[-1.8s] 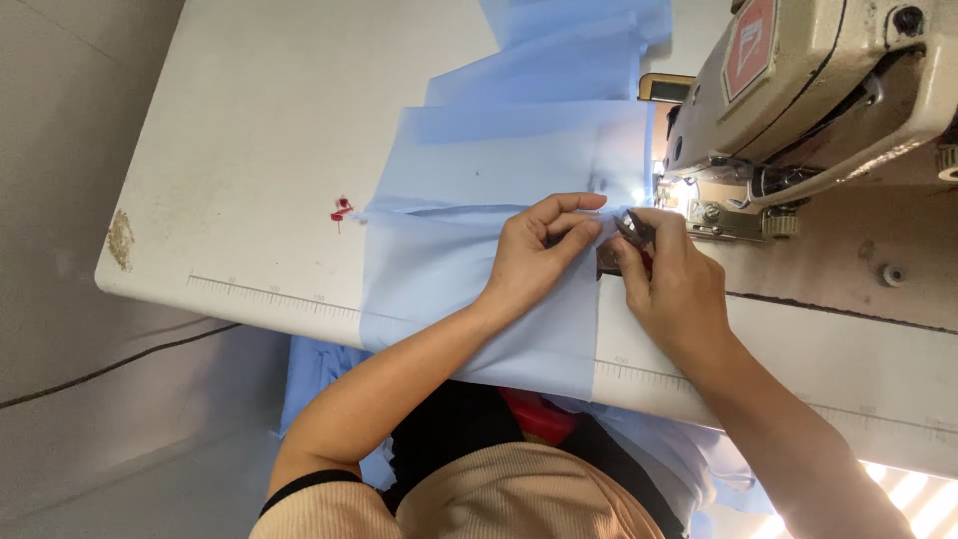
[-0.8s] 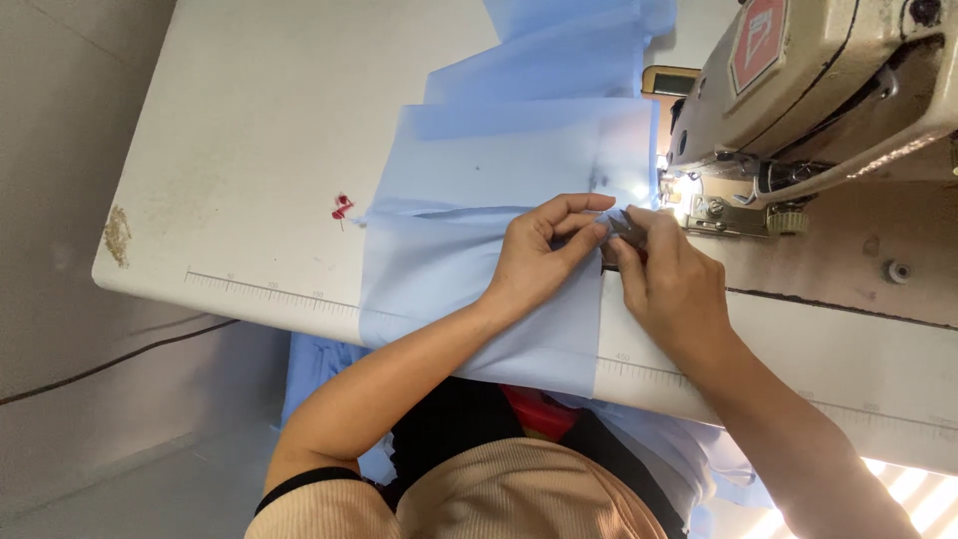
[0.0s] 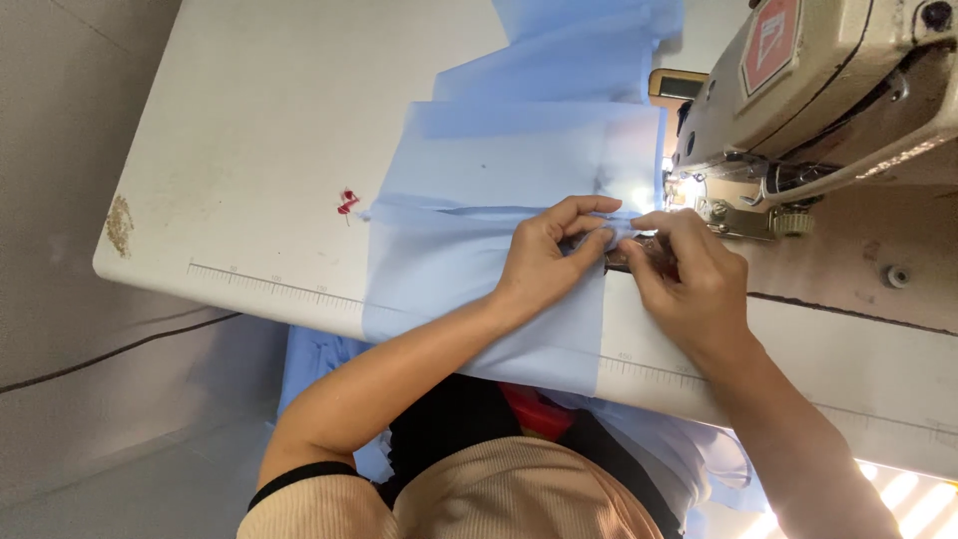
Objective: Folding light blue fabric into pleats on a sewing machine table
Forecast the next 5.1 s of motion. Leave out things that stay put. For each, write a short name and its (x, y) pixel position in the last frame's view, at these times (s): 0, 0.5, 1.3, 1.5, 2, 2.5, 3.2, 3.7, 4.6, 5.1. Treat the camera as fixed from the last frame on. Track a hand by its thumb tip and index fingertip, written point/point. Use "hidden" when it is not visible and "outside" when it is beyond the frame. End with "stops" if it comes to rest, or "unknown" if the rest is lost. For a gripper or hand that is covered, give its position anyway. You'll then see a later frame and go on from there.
light blue fabric strip: (509, 184) (508, 185) (522, 160) (535, 157) (531, 162) (534, 157) (541, 150) stops
red thread snips: (656, 253) (647, 258) (752, 252) (748, 231) (691, 233) (753, 231) (747, 232) (749, 237) (747, 234) (828, 241)
left hand: (606, 234)/(621, 206) (608, 252)/(623, 220) (636, 244)/(638, 198) (647, 246)/(653, 203) (649, 246)/(641, 217) (651, 235)/(659, 170) (653, 228)/(661, 207) (651, 226)/(663, 209) stops
right hand: (626, 238)/(636, 224) (634, 244)/(649, 242) (729, 240)/(735, 225) (723, 241)/(747, 231) (681, 255)/(677, 227) (725, 235)/(745, 195) (720, 236)/(739, 217) (722, 238)/(737, 233) (719, 239)/(750, 215) (751, 233)/(801, 257)

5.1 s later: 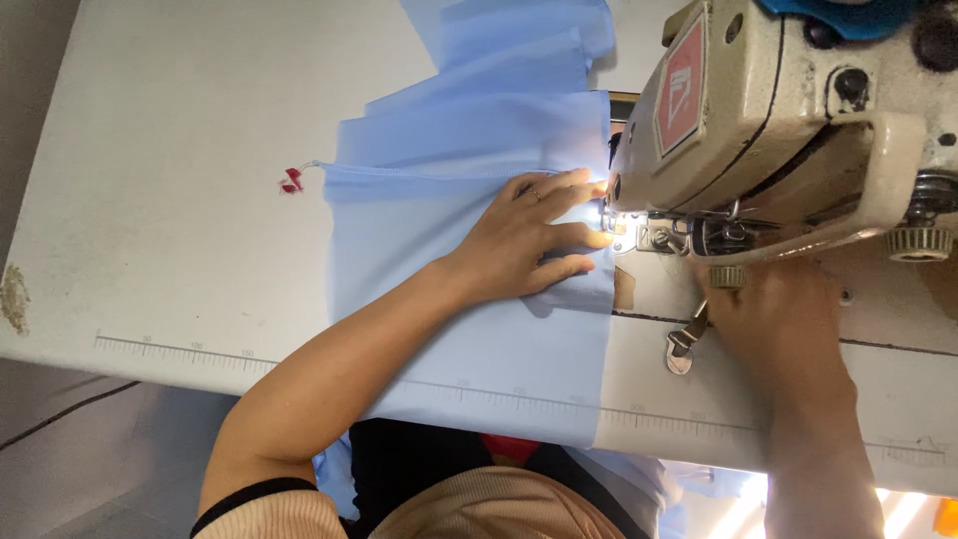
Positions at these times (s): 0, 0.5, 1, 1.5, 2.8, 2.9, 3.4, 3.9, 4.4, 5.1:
light blue fabric strip: (472, 195) (471, 200) (472, 208) (476, 214) (482, 205) (482, 205) (487, 205) (492, 206) (498, 214) (507, 214)
red thread snips: (767, 281) (857, 287) (813, 289) stops
left hand: (590, 262)/(604, 248) (588, 269)/(584, 259) (586, 311)/(610, 272) (612, 377)/(626, 347) (591, 316)/(602, 297) (592, 316)/(602, 299) (593, 311)/(605, 292) (593, 318)/(603, 299) (583, 319)/(587, 302) (604, 321)/(608, 303)
right hand: (696, 261)/(747, 282) (758, 266)/(766, 257) (583, 380)/(588, 348) (666, 381)/(652, 355) (604, 357)/(597, 358) (602, 358)/(596, 358) (595, 358)/(592, 361) (583, 376)/(590, 375) (565, 487)/(552, 484) (584, 486)/(565, 480)

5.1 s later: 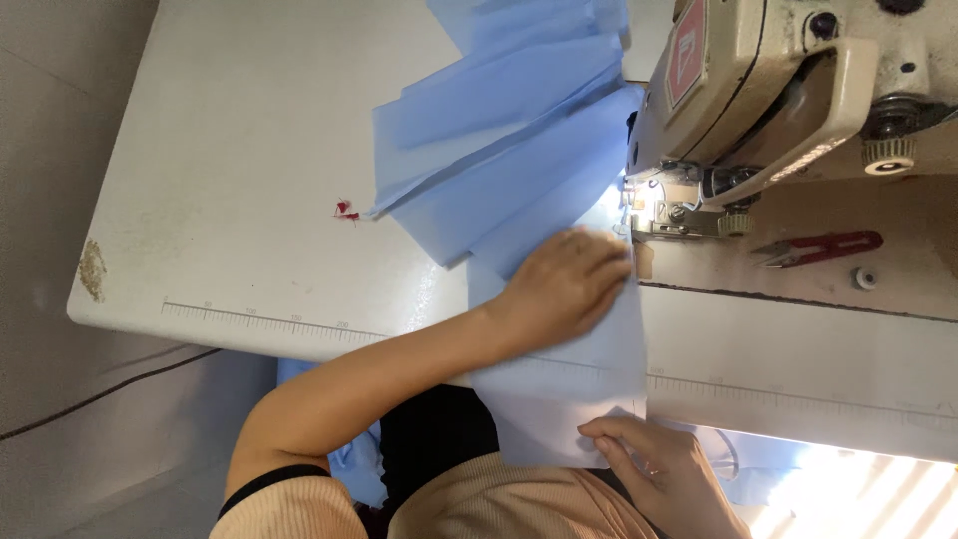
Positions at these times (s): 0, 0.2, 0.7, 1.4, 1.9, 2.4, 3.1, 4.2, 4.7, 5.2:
light blue fabric strip: (531, 187) (529, 188) (475, 151) (487, 178) (491, 188) (493, 188) (494, 188) (493, 189) (493, 190) (482, 163)
red thread snips: (820, 247) (820, 247) (771, 259) (623, 291) (618, 280) (622, 281) (610, 288) (635, 309) (702, 304) (685, 272)
left hand: (622, 282)/(626, 266) (603, 192)/(616, 158) (541, 226)/(544, 182) (582, 265)/(583, 259) (582, 252)/(593, 248) (584, 259)/(590, 256) (588, 268)/(588, 263) (599, 288)/(599, 284) (584, 297)/(585, 293) (594, 269)/(593, 207)
right hand: (604, 442)/(586, 437) (653, 416)/(655, 425) (777, 264)/(763, 248) (602, 296)/(624, 266) (598, 283)/(626, 268) (603, 281)/(629, 268) (596, 284)/(615, 273) (609, 285)/(619, 287) (693, 276)/(692, 279) (657, 262)/(666, 232)

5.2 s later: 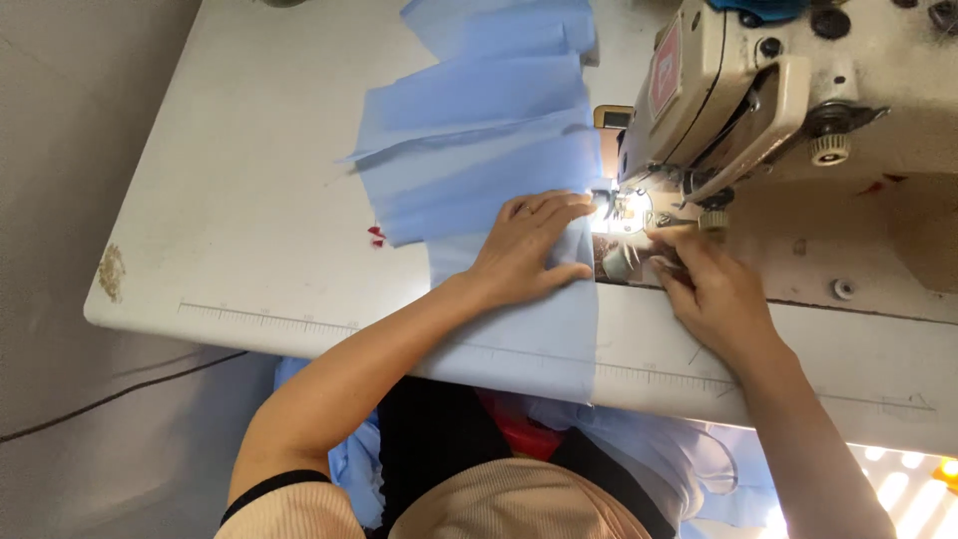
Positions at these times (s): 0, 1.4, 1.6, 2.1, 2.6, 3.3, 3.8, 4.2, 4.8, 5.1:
light blue fabric strip: (486, 177) (508, 164) (510, 165) (509, 165) (513, 167) stops
red thread snips: (674, 268) (629, 278) (628, 273) (626, 273) (657, 221) (651, 206) (638, 188) (633, 200) (633, 200) (628, 215)
metal swing-arm hem guide: (671, 232) (694, 222) stops
left hand: (591, 270)/(589, 214) (599, 209)/(607, 180) (600, 206)/(608, 179) (601, 205)/(611, 173) (598, 208)/(591, 198) (607, 206)/(592, 205) (600, 394)/(639, 406) (602, 385)/(623, 413) (594, 364)/(611, 384) (615, 246)/(621, 242)
right hand: (648, 264)/(655, 236) (618, 305)/(608, 290) (616, 300)/(608, 286) (624, 299)/(610, 286) (648, 265)/(668, 227) (648, 249)/(657, 216) (638, 230)/(645, 204) (642, 244)/(645, 217) (656, 238)/(662, 216) (639, 262)/(646, 225)

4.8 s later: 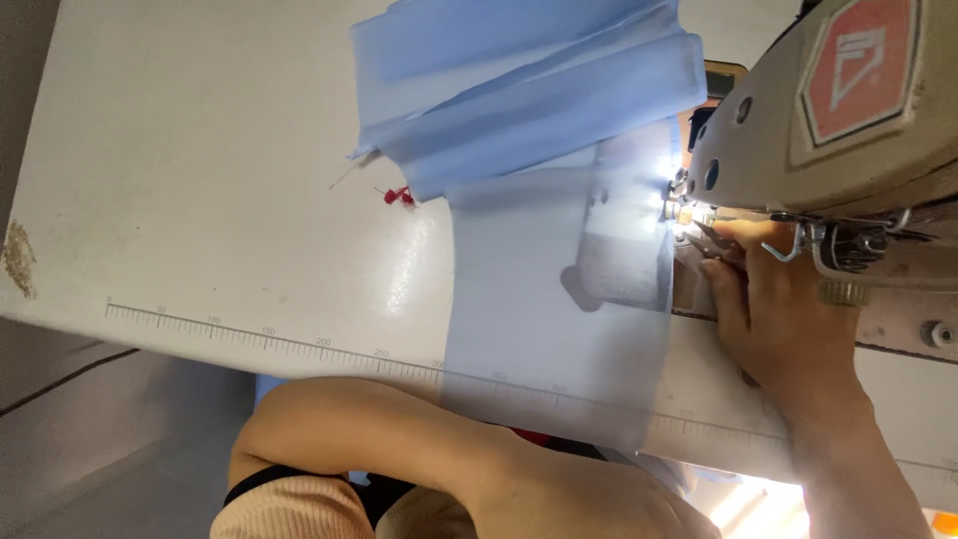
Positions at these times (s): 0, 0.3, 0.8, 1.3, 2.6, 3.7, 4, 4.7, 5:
red thread snips: (723, 249) (715, 268) (804, 284) (922, 306) stops
left hand: outside (698, 335)/(710, 333) (657, 250)/(654, 246) (644, 250)/(654, 244) (667, 226)/(668, 235) (657, 285)/(660, 275) (660, 277)/(659, 261) (676, 256)/(691, 265) (688, 269)/(673, 276)
right hand: (719, 263)/(731, 233) (691, 290)/(708, 243) (844, 259)/(878, 214) (759, 269)/(797, 253) (689, 359)/(680, 354) (675, 358)/(664, 337) (674, 354)/(662, 339) (684, 366)/(657, 352) (683, 364)/(656, 352)

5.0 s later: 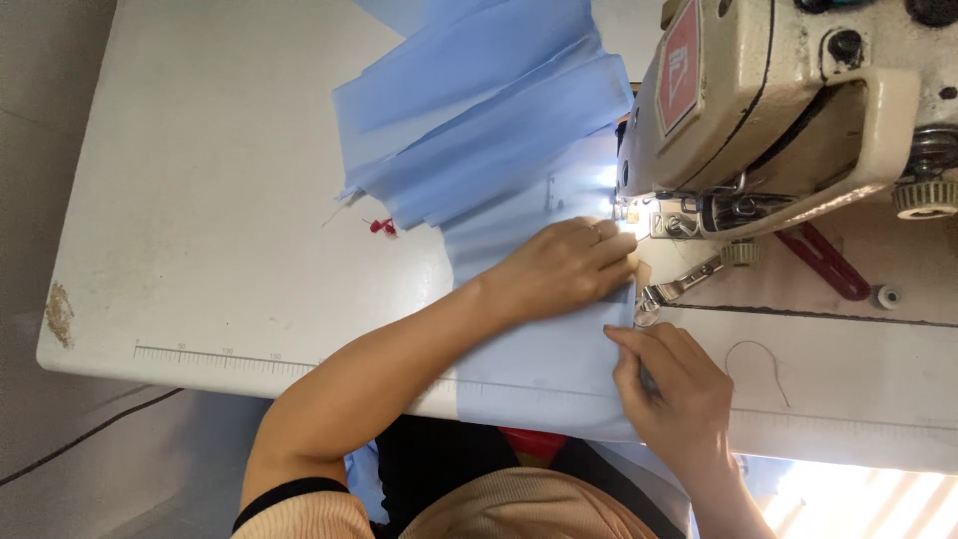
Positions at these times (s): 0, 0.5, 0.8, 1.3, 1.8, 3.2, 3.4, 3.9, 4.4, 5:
left hand: (630, 258)/(620, 267) (612, 268)/(589, 268) (600, 234)/(596, 242) (614, 280)/(625, 285) (648, 398)/(653, 376) (595, 288)/(589, 308) (597, 293)/(590, 313) (601, 292)/(596, 305) (597, 295)/(592, 310) (609, 300)/(597, 309)
right hand: (635, 343)/(609, 334) (632, 344)/(604, 334) (629, 345)/(603, 334) (639, 347)/(635, 331) (697, 326)/(700, 306) (598, 430)/(590, 419) (606, 425)/(591, 415) (608, 424)/(597, 414) (630, 430)/(619, 407) (637, 412)/(642, 404)

